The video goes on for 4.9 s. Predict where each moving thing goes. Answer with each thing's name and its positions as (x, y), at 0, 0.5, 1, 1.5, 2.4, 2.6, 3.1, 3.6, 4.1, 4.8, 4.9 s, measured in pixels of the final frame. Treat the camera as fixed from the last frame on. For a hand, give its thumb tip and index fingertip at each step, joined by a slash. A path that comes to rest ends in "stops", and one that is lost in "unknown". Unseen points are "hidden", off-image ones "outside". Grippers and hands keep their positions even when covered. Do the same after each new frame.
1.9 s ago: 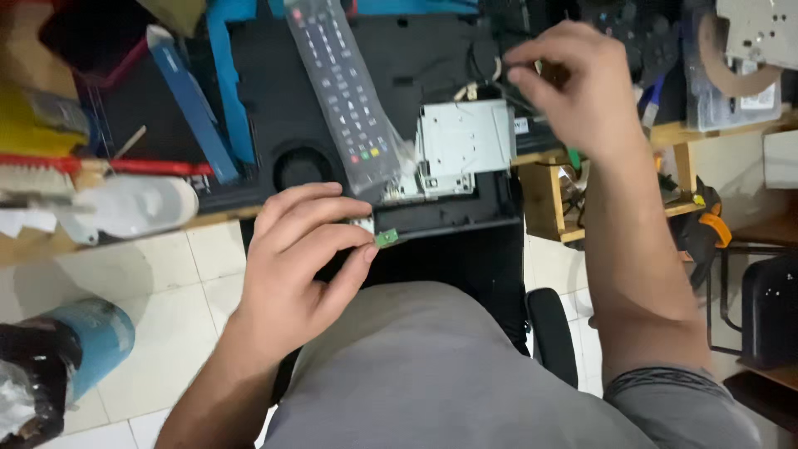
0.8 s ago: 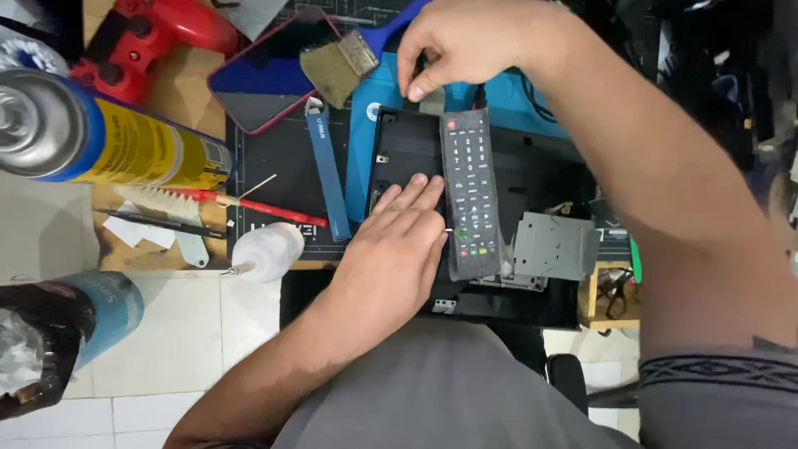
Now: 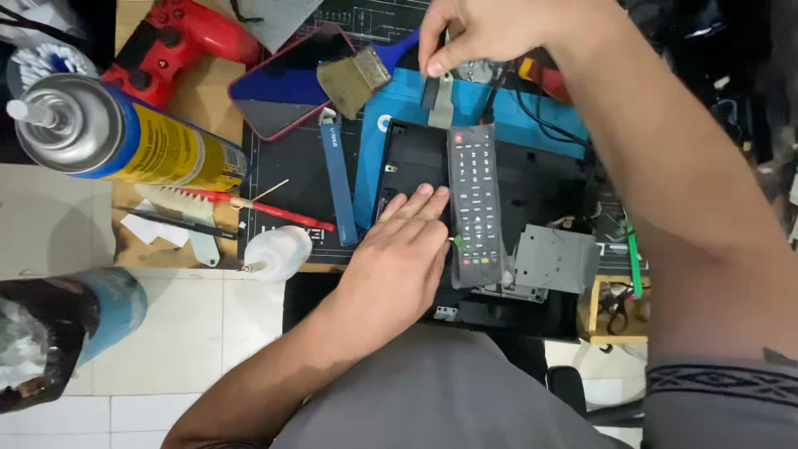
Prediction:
small green circuit board: (460, 242) (509, 318) (549, 412) (569, 403) outside (566, 448) outside (553, 429) (552, 421) (577, 422) (571, 427)
white ribbon cable with blue tips: (450, 239) (493, 317) (535, 420) (532, 406) outside outside outside (535, 441) (532, 432) (512, 422) (515, 428)
black power cord plug: (430, 94) (445, 137) hidden hidden hidden hidden hidden hidden hidden hidden hidden
left hand: (442, 243)/(444, 231) (486, 322)/(484, 331) (538, 423)/(526, 435) outside/(545, 438) outside outside outside (557, 448)/outside (554, 440)/(554, 443) (538, 431)/(537, 427) (545, 440)/(544, 435)
right hand: (424, 64)/(416, 61) (538, 318)/(521, 270) (548, 424)/(538, 391) (586, 415)/(554, 390) outside/(552, 420) outside/(549, 412) outside/(542, 416) (563, 442)/(549, 410) (561, 430)/(550, 404) (579, 432)/(575, 409) (576, 438)/(568, 413)

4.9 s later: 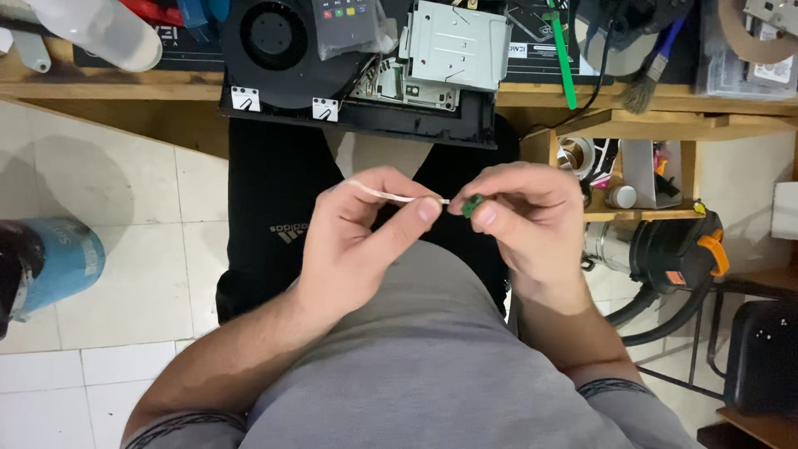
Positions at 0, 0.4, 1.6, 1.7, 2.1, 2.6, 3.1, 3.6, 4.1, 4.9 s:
small green circuit board: (473, 205) (464, 213) (455, 210) (454, 210) (454, 206) (454, 207) (455, 205) (474, 199) (458, 219) (401, 169)
white ribbon cable with blue tips: (397, 197) (406, 206) (405, 209) (405, 209) (405, 207) (406, 207) (408, 202) (419, 186) (419, 193) (425, 194)
left hand: (432, 205)/(434, 205) (444, 213)/(444, 215) (442, 211)/(435, 217) (440, 209)/(434, 217) (441, 208)/(434, 217) (440, 207)/(432, 216) (441, 205)/(435, 213) (418, 183)/(428, 175) (420, 183)/(422, 195) (436, 193)/(418, 216)
right hand: (476, 212)/(471, 193) (468, 220)/(462, 197) (456, 218)/(456, 200) (453, 217)/(454, 200) (453, 215)/(453, 196) (453, 215)/(453, 195) (453, 213)/(453, 195) (469, 207)/(472, 191) (456, 224)/(452, 212) (458, 206)/(452, 188)

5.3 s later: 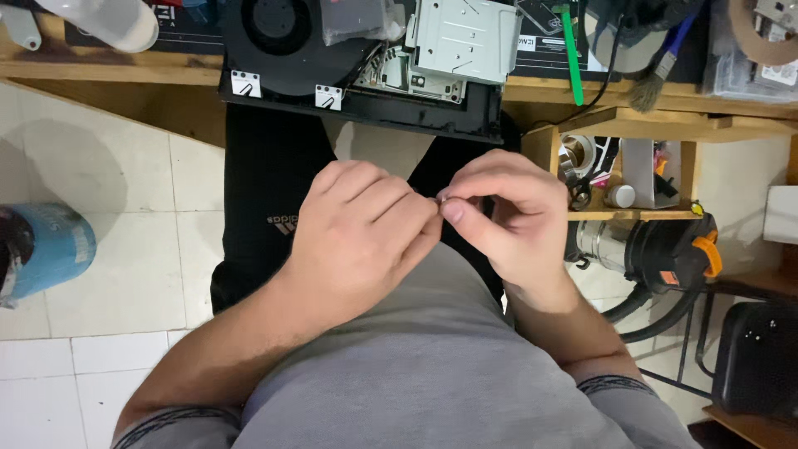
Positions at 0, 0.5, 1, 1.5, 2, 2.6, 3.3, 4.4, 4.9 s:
small green circuit board: (414, 171) (424, 182) (433, 192) hidden hidden hidden hidden hidden hidden
white ribbon cable with blue tips: (441, 200) (448, 214) (466, 184) (458, 155) (459, 133) (455, 92) stops
left hand: (437, 197)/(417, 223) (460, 219)/(438, 204) (450, 203)/(442, 185) (451, 147)/(449, 156) (446, 129)/(454, 137) (366, 100)/(383, 91) (366, 106)/(383, 100) (362, 108)/(379, 102) (359, 108)/(377, 103)
right hand: (442, 198)/(443, 202) (468, 201)/(467, 199) (491, 167)/(492, 164) (463, 152)/(466, 151) (463, 133)/(469, 124) (457, 85)/(469, 92) (460, 76)/(470, 88) (462, 75)/(482, 95) (464, 74)/(488, 98)

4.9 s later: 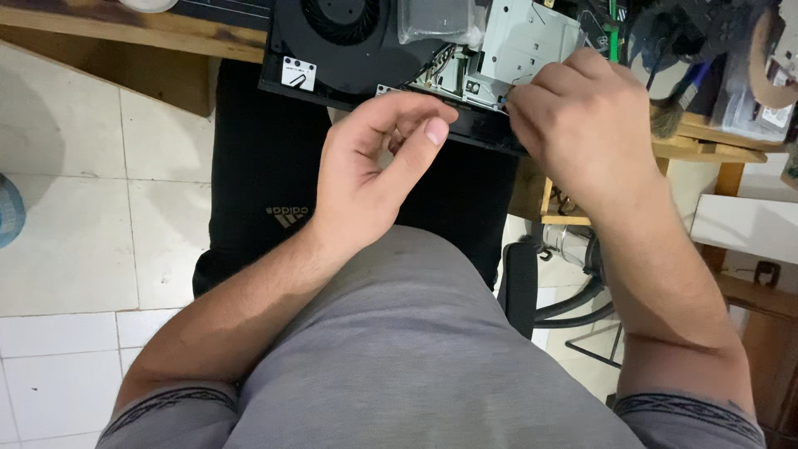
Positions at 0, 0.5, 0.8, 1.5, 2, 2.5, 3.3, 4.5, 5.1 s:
white ribbon cable with blue tips: (503, 101) (506, 100) (506, 100) (504, 99) (502, 99) (502, 99) hidden (542, 90) (542, 90)
left hand: (439, 126)/(452, 120) (437, 127)/(449, 123) (439, 130)/(452, 125) (439, 132)/(451, 131) (437, 132)/(448, 132) (437, 131)/(450, 132) (436, 130)/(447, 128) (478, 186)/(481, 181) (444, 134)/(449, 85)
right hand: (514, 85)/(536, 114) (513, 96)/(523, 102) (512, 92)/(525, 102) (509, 92)/(522, 100) (507, 88)/(521, 100) (508, 83)/(527, 104) (511, 84)/(529, 105) (555, 147)/(563, 136) (592, 56)/(597, 40)

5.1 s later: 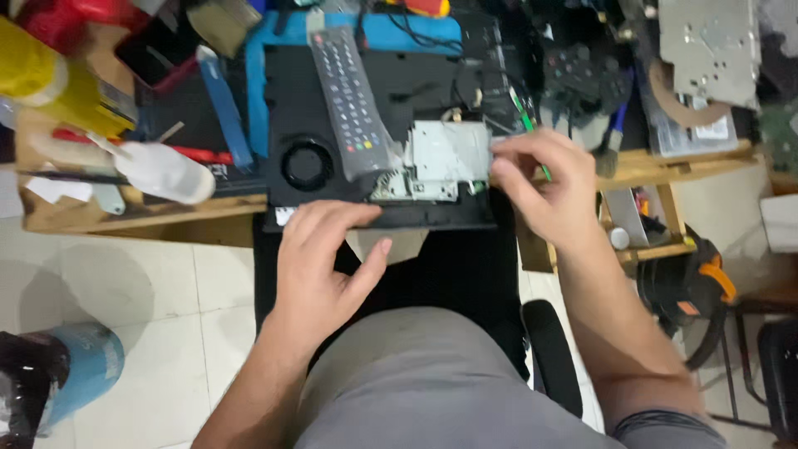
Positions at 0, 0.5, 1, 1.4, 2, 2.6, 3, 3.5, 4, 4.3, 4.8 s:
small green circuit board: (478, 186) (478, 186) (478, 186) (478, 186) (478, 186) (478, 186) (478, 186) (478, 186) (484, 194) (488, 199) (495, 208)
white ribbon cable with blue tips: (465, 182) (465, 182) (465, 182) (465, 182) (465, 182) (465, 182) (465, 182) (465, 182) (471, 195) (475, 202) (481, 214)
black power cord plug: (281, 22) (281, 22) (290, 23) (291, 20) (291, 24) (294, 36) hidden hidden hidden hidden hidden
left hand: (389, 243)/(380, 213) (405, 230)/(338, 116) (405, 215)/(337, 122) (409, 227)/(338, 123) (402, 207)/(339, 119) (402, 211)/(339, 122) (399, 208)/(340, 120) (427, 209)/(422, 197) (483, 198)/(482, 198) (477, 198)/(463, 198) (482, 209)/(475, 205)
right hand: (490, 162)/(490, 151) (305, 40)/(301, 23) (303, 60)/(299, 67) (306, 62)/(301, 68) (311, 68)/(303, 71) (309, 74)/(304, 73) unknown

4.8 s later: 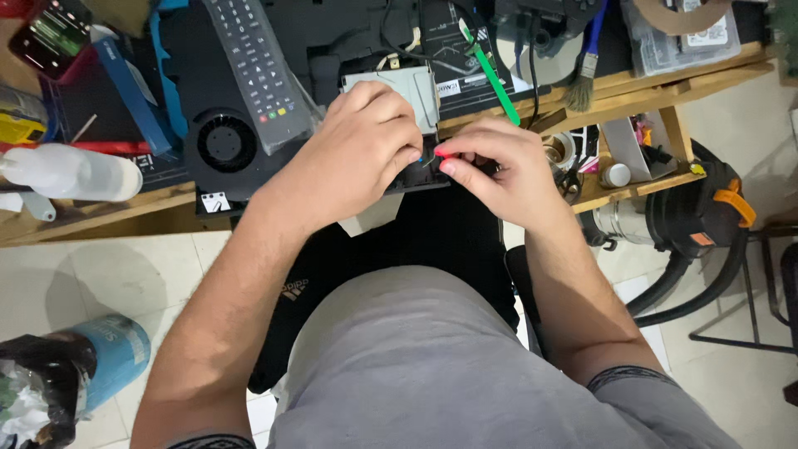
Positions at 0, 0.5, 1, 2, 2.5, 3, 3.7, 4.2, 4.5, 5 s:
small green circuit board: (440, 153) hidden hidden (421, 138) (421, 137) (423, 138) (427, 135) (428, 136) (427, 141) (429, 143)
white ribbon cable with blue tips: (425, 162) (434, 176) (430, 168) (411, 139) (414, 140) (417, 142) (419, 133) (420, 146) (418, 149) (421, 154)
left hand: (423, 157)/(416, 153) (427, 159)/(418, 165) (427, 155)/(422, 161) (407, 142)/(431, 122) (405, 145)/(425, 129) (408, 141)/(417, 140) (405, 145)/(417, 131) (402, 144)/(414, 133) (402, 142)/(414, 133) (408, 159)/(412, 151)
right hand: (440, 162)/(439, 153) (445, 169)/(445, 167) (471, 132)/(472, 130) (554, 90)/(553, 85) (466, 145)/(468, 112) (429, 154)/(430, 126) (427, 159)/(428, 131) (421, 154)/(426, 134) (430, 138)/(427, 141) (431, 142)/(431, 148)

